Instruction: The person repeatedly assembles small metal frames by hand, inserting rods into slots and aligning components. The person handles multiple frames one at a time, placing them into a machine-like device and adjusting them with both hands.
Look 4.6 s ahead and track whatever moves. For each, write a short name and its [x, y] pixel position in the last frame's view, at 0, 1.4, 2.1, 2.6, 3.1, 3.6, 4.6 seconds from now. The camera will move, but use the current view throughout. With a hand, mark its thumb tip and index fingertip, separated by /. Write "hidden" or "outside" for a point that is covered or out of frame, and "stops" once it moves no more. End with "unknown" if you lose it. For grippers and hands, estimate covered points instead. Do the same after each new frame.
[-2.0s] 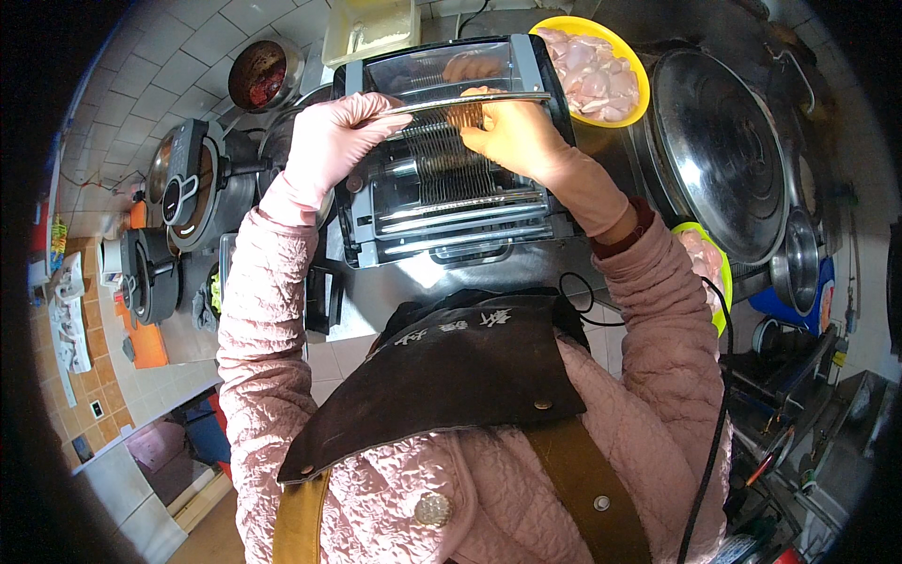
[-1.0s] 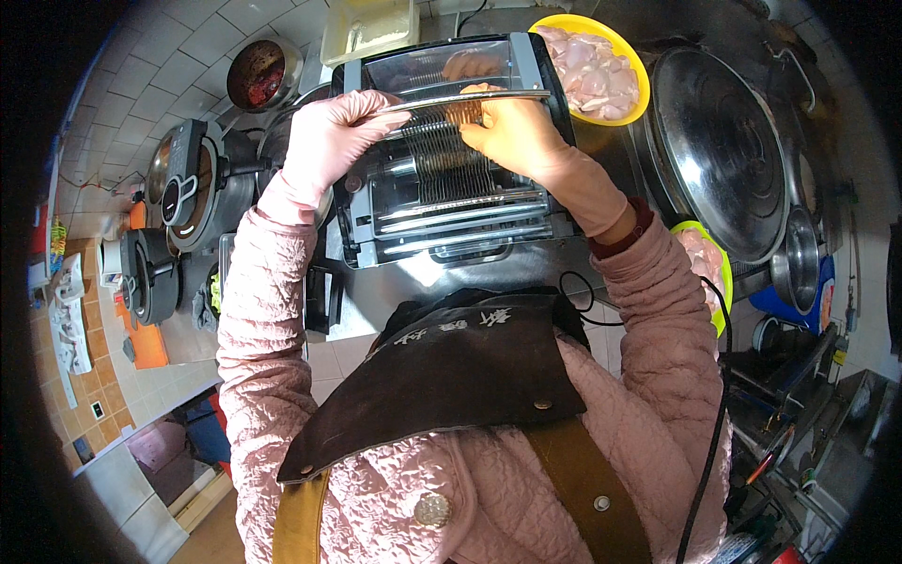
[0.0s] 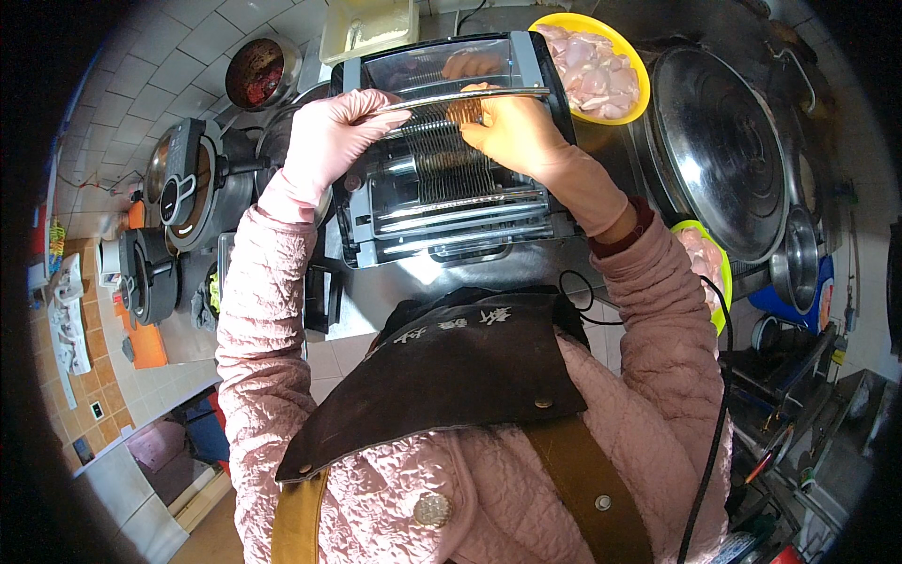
right hand: [461, 131]/[462, 93] [458, 131]/[459, 103] [459, 121]/[461, 108] [460, 125]/[456, 103] [460, 123]/[454, 103] [467, 120]/[461, 103] [478, 125]/[469, 110]

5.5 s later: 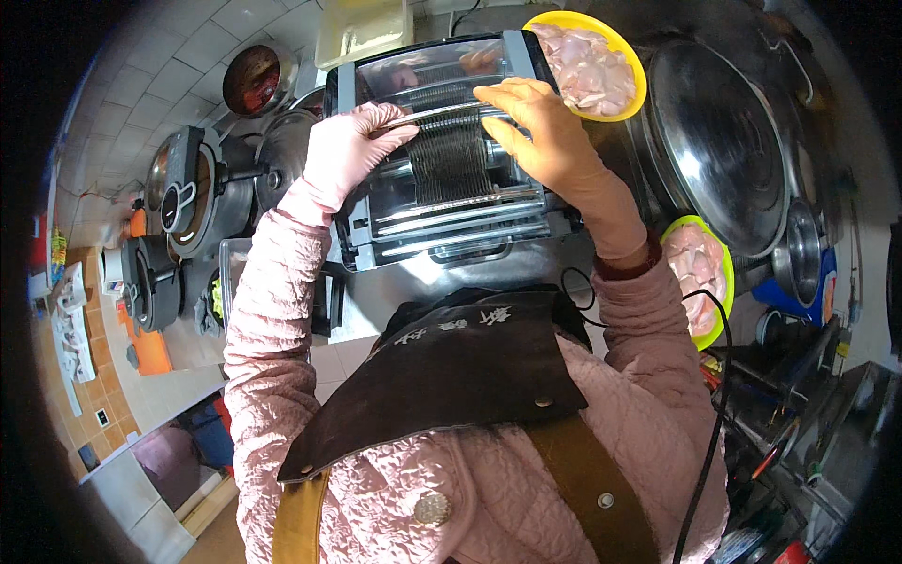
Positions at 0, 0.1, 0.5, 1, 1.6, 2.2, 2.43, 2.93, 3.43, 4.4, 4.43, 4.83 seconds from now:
metal blade comb on a rod: [445, 123] [445, 123] [443, 126] [446, 135] [447, 143] [446, 134] [447, 144] [449, 157] [446, 140] [444, 122] [443, 123] [446, 130]
left hand: [411, 134]/[403, 114] [405, 133]/[404, 110] [388, 130]/[404, 111] [390, 150]/[409, 123] [393, 164]/[405, 139] [389, 154]/[403, 128] [391, 167]/[401, 140] [389, 190]/[402, 160] [421, 158]/[408, 139] [413, 125]/[414, 103] [413, 126]/[413, 105] [409, 141]/[415, 117]
right hand: [490, 124]/[485, 95] [489, 118]/[482, 94] [496, 114]/[484, 95] [501, 132]/[483, 108] [494, 146]/[486, 126] [484, 133]/[483, 121] [486, 146]/[486, 130] [492, 168]/[490, 151] [474, 139]/[480, 126] [476, 111]/[472, 93] [476, 112]/[473, 94] [477, 125]/[471, 107]

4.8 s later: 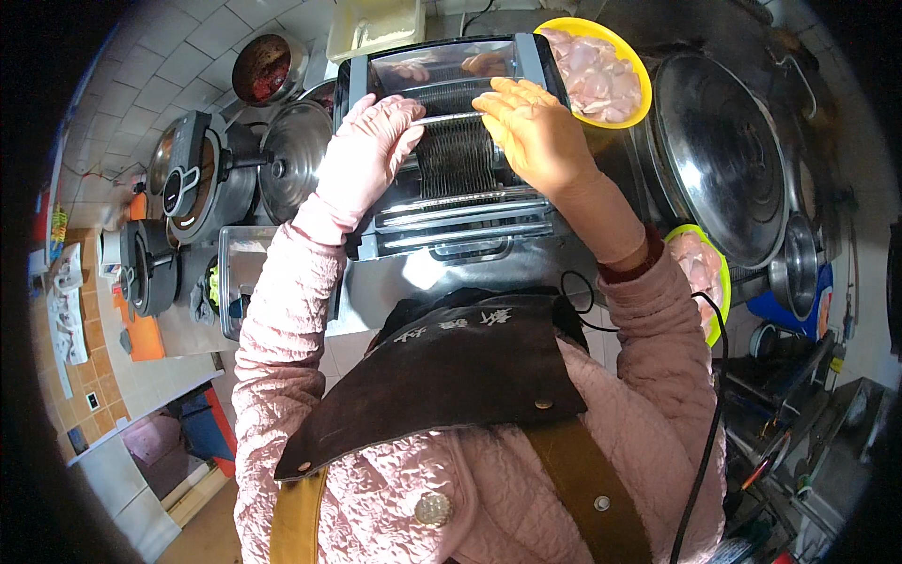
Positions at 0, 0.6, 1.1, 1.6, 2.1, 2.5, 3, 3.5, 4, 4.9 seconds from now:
metal blade comb on a rod: [454, 127] [458, 167] [460, 179] [462, 184] [458, 170] [456, 145] [453, 142] [453, 127] [457, 145] [453, 133]
left hand: [417, 135]/[424, 112] [416, 180]/[425, 160] [413, 195]/[419, 171] [405, 203]/[415, 175] [419, 175]/[411, 165] [409, 148]/[420, 132] [406, 145]/[414, 128] [408, 134]/[409, 117] [401, 169]/[418, 137] [404, 141]/[417, 127]
right hand: [485, 123]/[480, 105] [497, 171]/[489, 152] [503, 176]/[499, 163] [508, 185]/[499, 162] [498, 167]/[507, 161] [500, 143]/[496, 125] [496, 140]/[491, 123] [500, 125]/[494, 110] [507, 160]/[499, 141] [494, 139]/[489, 118]

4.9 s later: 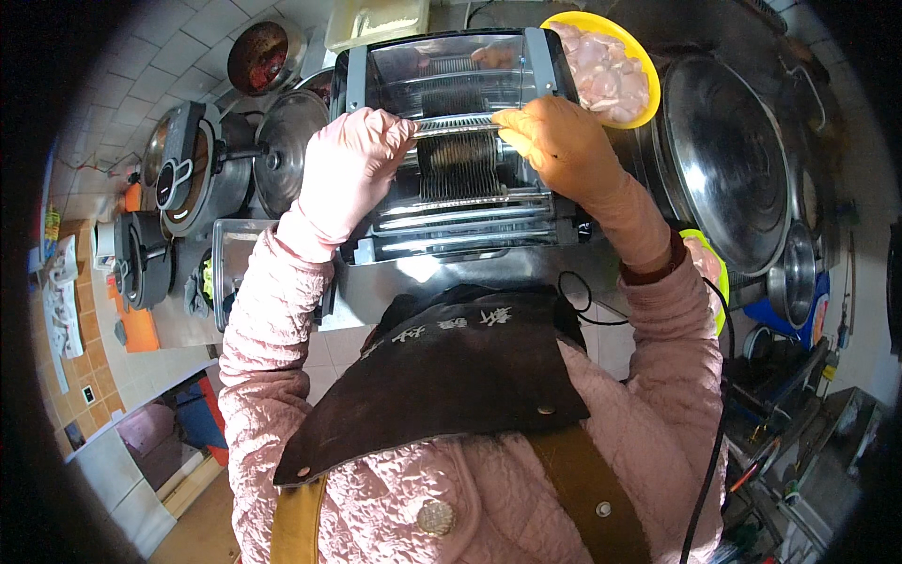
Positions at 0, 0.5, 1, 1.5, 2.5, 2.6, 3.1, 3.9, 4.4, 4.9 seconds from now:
metal blade comb on a rod: [457, 133] [454, 118] [454, 112] [454, 121] [457, 151] [457, 151] [467, 163] [474, 189] [457, 123] [459, 123]
left hand: [405, 138]/[419, 126] [408, 122]/[410, 106] [410, 116]/[392, 116] [410, 127]/[414, 113] [418, 166]/[423, 147] [419, 163]/[423, 144] [425, 199]/[440, 145] [449, 217]/[459, 151] [432, 118]/[454, 80] [432, 126]/[451, 86]
right hand: [499, 140]/[495, 117] [507, 112]/[499, 95] [497, 107]/[493, 89] [496, 114]/[491, 97] [505, 155]/[497, 134] [504, 153]/[499, 133] [503, 191]/[492, 141] [485, 228]/[499, 145] [478, 112]/[487, 57] [482, 116]/[482, 63]

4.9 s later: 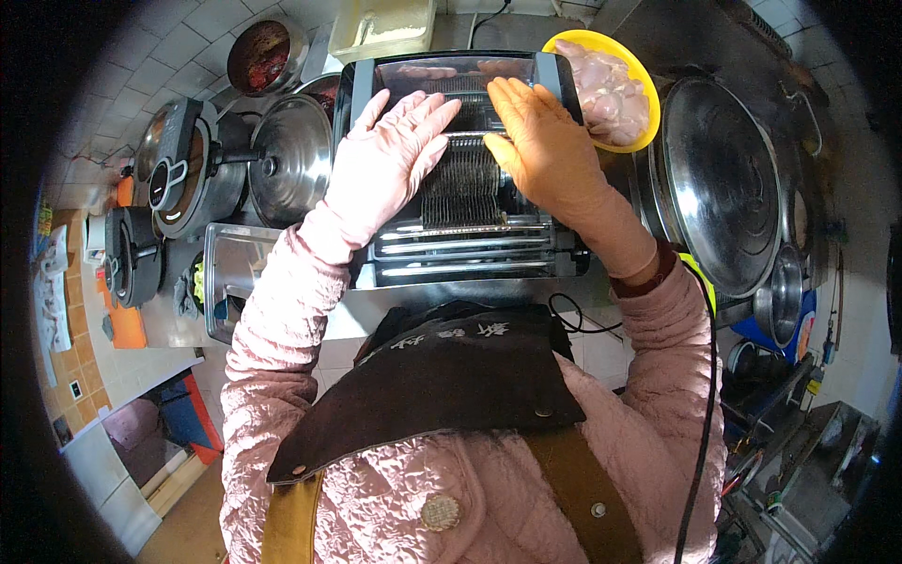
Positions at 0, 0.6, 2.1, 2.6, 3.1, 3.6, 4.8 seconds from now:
metal blade comb on a rod: [464, 147] [477, 197] [458, 175] [459, 159] [457, 146] [457, 145] [448, 161]
left hand: [437, 147]/[458, 107] [436, 224]/[464, 181] [300, 213]/[300, 173] [358, 230]/[341, 181] [361, 225]/[343, 178] [357, 224]/[342, 180] [353, 224]/[347, 183]
right hand: [488, 141]/[492, 87] [491, 214]/[493, 155] [502, 175]/[488, 114] [494, 173]/[499, 154] [492, 159]/[499, 147] [493, 159]/[497, 143] [490, 159]/[489, 143]

